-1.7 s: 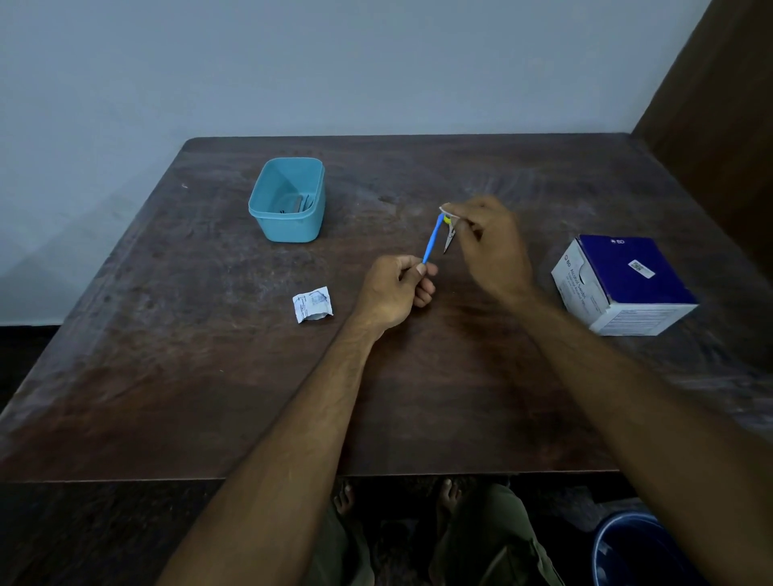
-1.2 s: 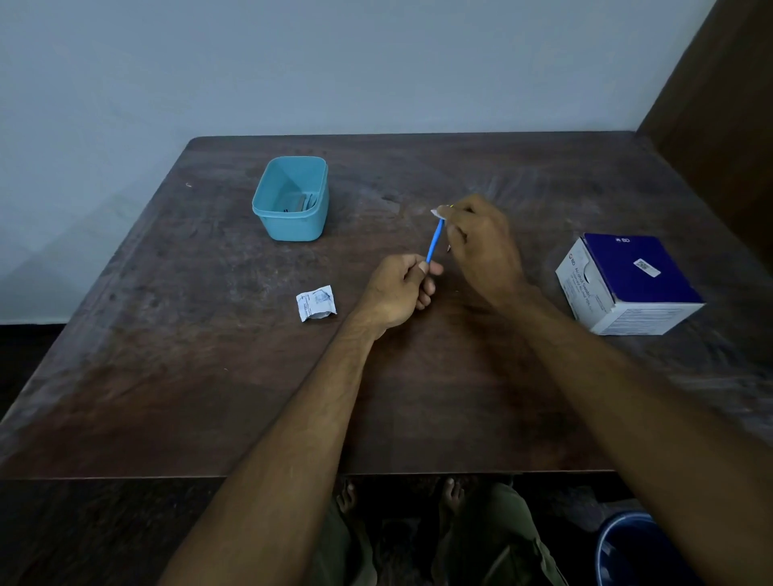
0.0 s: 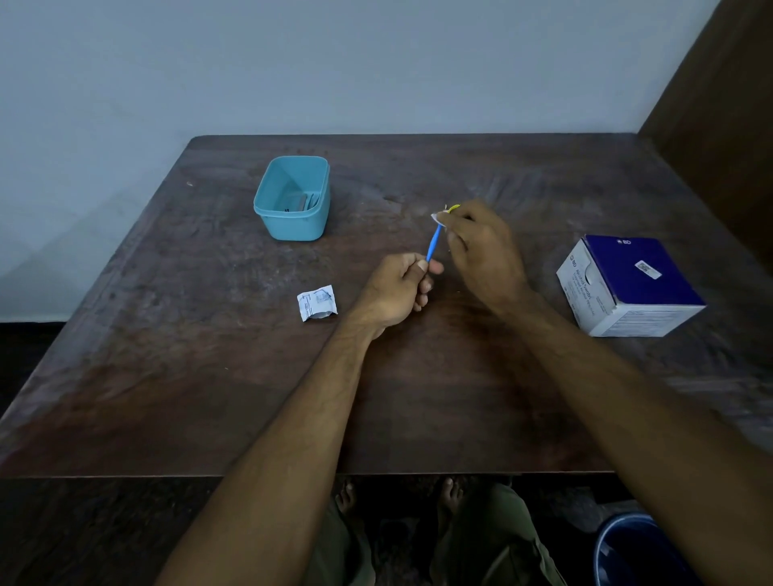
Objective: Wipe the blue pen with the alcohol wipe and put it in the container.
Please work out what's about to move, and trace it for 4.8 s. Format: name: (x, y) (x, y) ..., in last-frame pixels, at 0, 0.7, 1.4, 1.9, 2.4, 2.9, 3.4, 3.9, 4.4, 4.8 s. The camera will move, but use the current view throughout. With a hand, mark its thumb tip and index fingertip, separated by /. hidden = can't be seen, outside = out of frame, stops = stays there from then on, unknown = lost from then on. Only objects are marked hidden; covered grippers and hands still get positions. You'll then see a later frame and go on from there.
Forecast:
blue pen: (432, 244) (433, 243) (434, 247) (419, 257) (408, 252) stops
white alcohol wipe: (437, 217) (434, 229) (436, 232) (424, 257) (421, 263) (429, 267) (412, 272) (424, 285) (419, 274) (423, 267)
left hand: (419, 259)/(439, 270) (421, 261)/(438, 271) (419, 245)/(426, 263) (401, 235)/(406, 246) (394, 231)/(401, 240) (391, 227)/(395, 239) (401, 229)/(401, 246) stops
right hand: (458, 228)/(441, 212) (452, 236)/(433, 222) (435, 237)/(433, 235) (427, 256)/(421, 253) (429, 264)/(418, 255) (432, 262)/(428, 260) (423, 276)/(413, 267) (432, 287)/(426, 284) (429, 277)/(423, 274) (426, 266)/(420, 269)

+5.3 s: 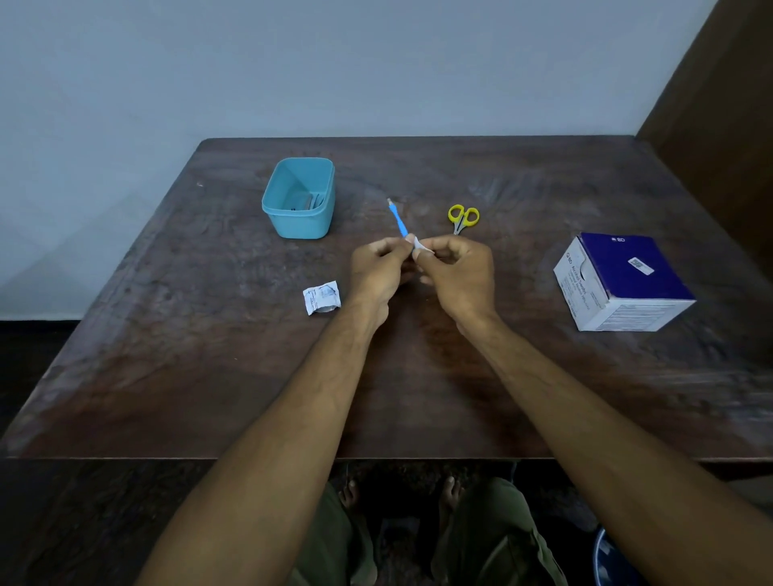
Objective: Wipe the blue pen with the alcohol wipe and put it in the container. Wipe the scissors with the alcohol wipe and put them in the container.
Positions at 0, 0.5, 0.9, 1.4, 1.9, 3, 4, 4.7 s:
blue pen: (403, 230) (321, 165) (310, 176) hidden hidden (294, 202) stops
yellow-handled scissors: (461, 222) (461, 222) (461, 222) (461, 222) (461, 222) (470, 225) (421, 226) (409, 239)
white alcohol wipe: (422, 246) (410, 228) (394, 225) (375, 214) (385, 224) (487, 230) (439, 213) (439, 219)
left hand: (415, 240)/(423, 249) (328, 175)/(330, 193) (307, 193)/(286, 180) (316, 193)/(286, 182) (308, 175)/(294, 170) (448, 226)/(436, 218) (419, 180)/(413, 199) (409, 252)/(408, 255)
right hand: (419, 249)/(416, 246) (409, 225)/(409, 226) (391, 220)/(394, 222) (372, 210)/(374, 214) (381, 222)/(384, 227) (486, 225)/(486, 230) (434, 214)/(436, 217) (440, 218)/(432, 222)

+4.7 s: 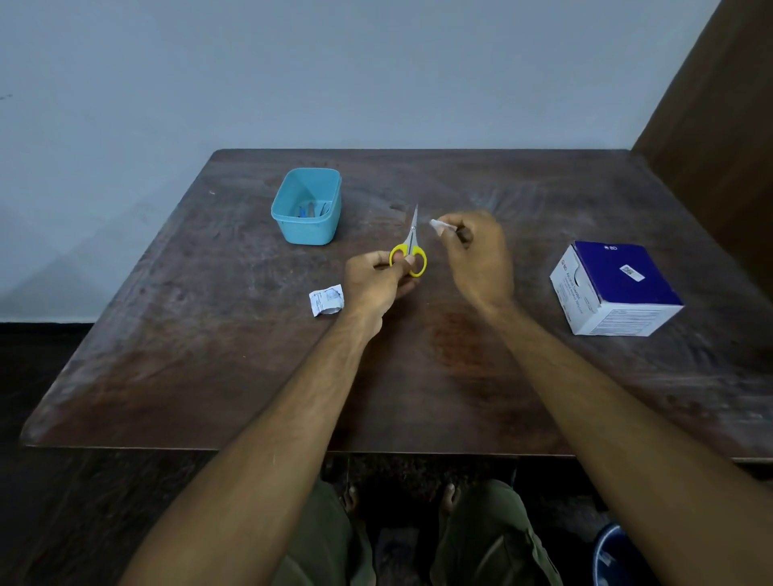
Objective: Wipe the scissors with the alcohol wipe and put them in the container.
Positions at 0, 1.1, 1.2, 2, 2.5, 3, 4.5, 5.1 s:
yellow-handled scissors: (411, 245) (418, 258) (418, 258) (414, 247) (426, 247) (411, 252) (417, 258) (410, 252)
white alcohol wipe: (440, 226) (429, 227) (430, 226) (426, 238) (435, 234) (411, 245) (423, 234) (417, 264)
left hand: (410, 257)/(410, 261) (414, 267)/(419, 269) (412, 268)/(417, 269) (414, 258)/(414, 261) (408, 266)/(402, 246) (410, 264)/(413, 266) stops
right hand: (440, 225)/(433, 229) (454, 241)/(443, 237) (445, 237)/(438, 229) (425, 230)/(421, 245) (433, 245)/(434, 240) (416, 252)/(412, 256) (438, 238)/(432, 234) (430, 272)/(424, 270)

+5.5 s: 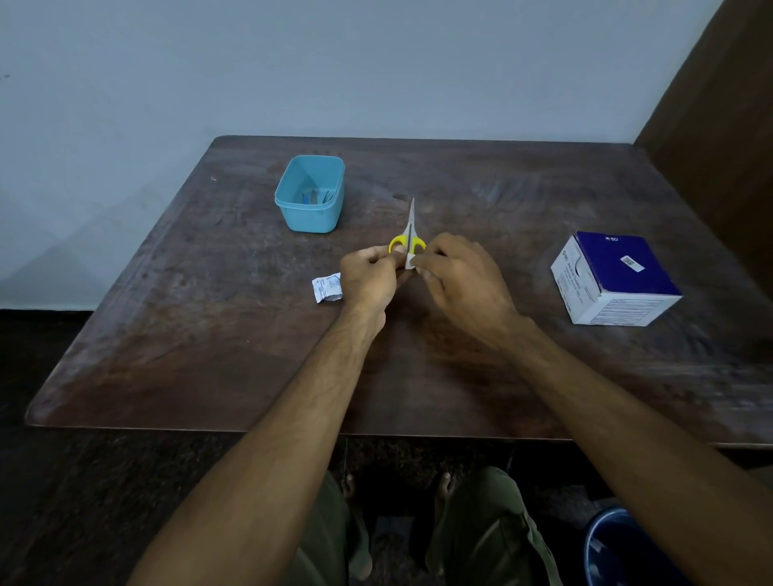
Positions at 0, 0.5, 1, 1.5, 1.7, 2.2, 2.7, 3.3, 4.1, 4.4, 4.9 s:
yellow-handled scissors: (409, 236) (405, 237) (409, 236) (411, 238) (407, 242) (412, 252) (411, 258) (405, 263) (408, 248) (407, 249) (400, 248)
white alcohol wipe: (411, 261) (411, 260) (415, 260) (422, 257) (417, 271) (415, 246) (407, 268) (403, 284) (410, 267) stops
left hand: (404, 250)/(410, 250) (400, 251)/(406, 253) (402, 248)/(408, 251) (401, 232)/(411, 242) (404, 233)/(404, 234) (411, 243)/(413, 247) (412, 252)/(412, 254) (405, 256)/(405, 260) (402, 248)/(414, 252) (402, 267)/(408, 263) (392, 264)/(395, 264)
right hand: (427, 266)/(419, 268) (423, 265)/(419, 266) (417, 261)/(419, 258) (422, 251)/(417, 258) (414, 257)/(413, 262) (431, 252)/(424, 249) (422, 273)/(409, 271) (418, 285)/(408, 284) (423, 273)/(416, 264) (425, 275)/(416, 268) (422, 274)/(420, 270)

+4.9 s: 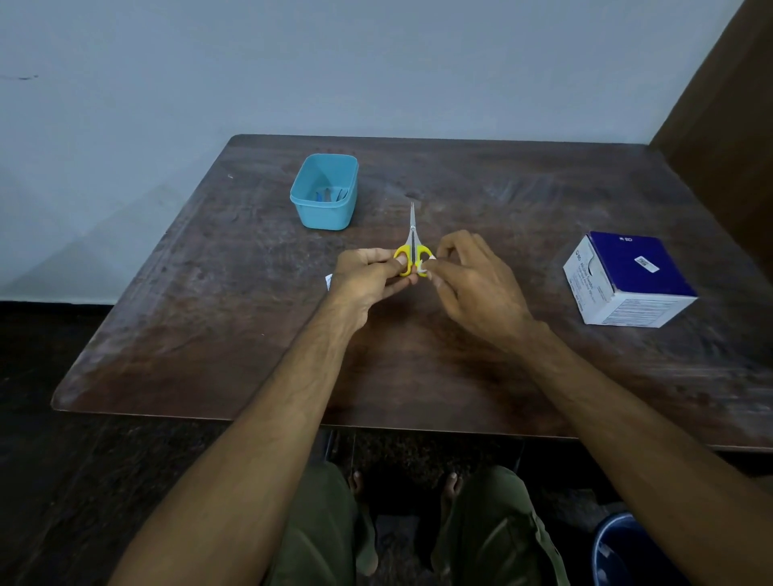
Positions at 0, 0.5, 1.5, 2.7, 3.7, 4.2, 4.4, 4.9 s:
yellow-handled scissors: (413, 245) (415, 249) (415, 244) (376, 228) (325, 189) hidden hidden hidden
white alcohol wipe: (424, 266) (428, 259) (420, 274) (415, 240) (382, 194) (386, 204) (386, 207) (390, 210)
left hand: (405, 261)/(407, 261) (404, 261)/(405, 262) (406, 259)/(409, 260) (369, 240)/(370, 240) (320, 185)/(301, 183) unknown
right hand: (435, 271)/(433, 267) (439, 273)/(435, 272) (430, 277)/(428, 275) (423, 240)/(418, 234) (387, 194)/(382, 190) (388, 203)/(385, 198) (387, 206)/(385, 201) (392, 209)/(392, 204)

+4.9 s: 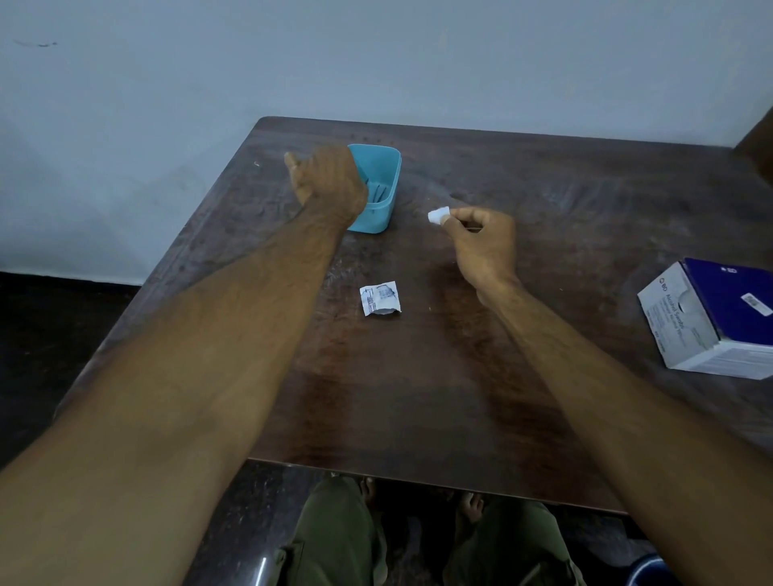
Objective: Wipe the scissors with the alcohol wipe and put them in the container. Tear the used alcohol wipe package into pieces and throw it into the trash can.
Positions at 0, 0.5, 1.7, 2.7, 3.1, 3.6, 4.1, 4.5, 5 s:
white alcohol wipe: (438, 215) (442, 217) (422, 271) (386, 295) (384, 290) (401, 287) hidden hidden hidden
white printed wipe package: (380, 298) (380, 298) hidden (379, 303) (379, 299) (394, 295) (419, 322) (438, 323) (447, 322)
left hand: (356, 173)/(337, 170) (359, 177)/(340, 172) (420, 272)/(420, 275) (371, 297)/(364, 283) (369, 285)/(367, 280) (391, 295)/(390, 281) (396, 286)/(412, 300) (426, 314)/(425, 305) (431, 309)/(433, 304)
right hand: (441, 215)/(440, 209) (444, 216)/(442, 210) (430, 272)/(425, 269) (386, 293)/(388, 298) (386, 284)/(390, 288) (403, 290)/(403, 278) (429, 314)/(424, 309) (448, 307)/(434, 306) (451, 314)/(455, 310)

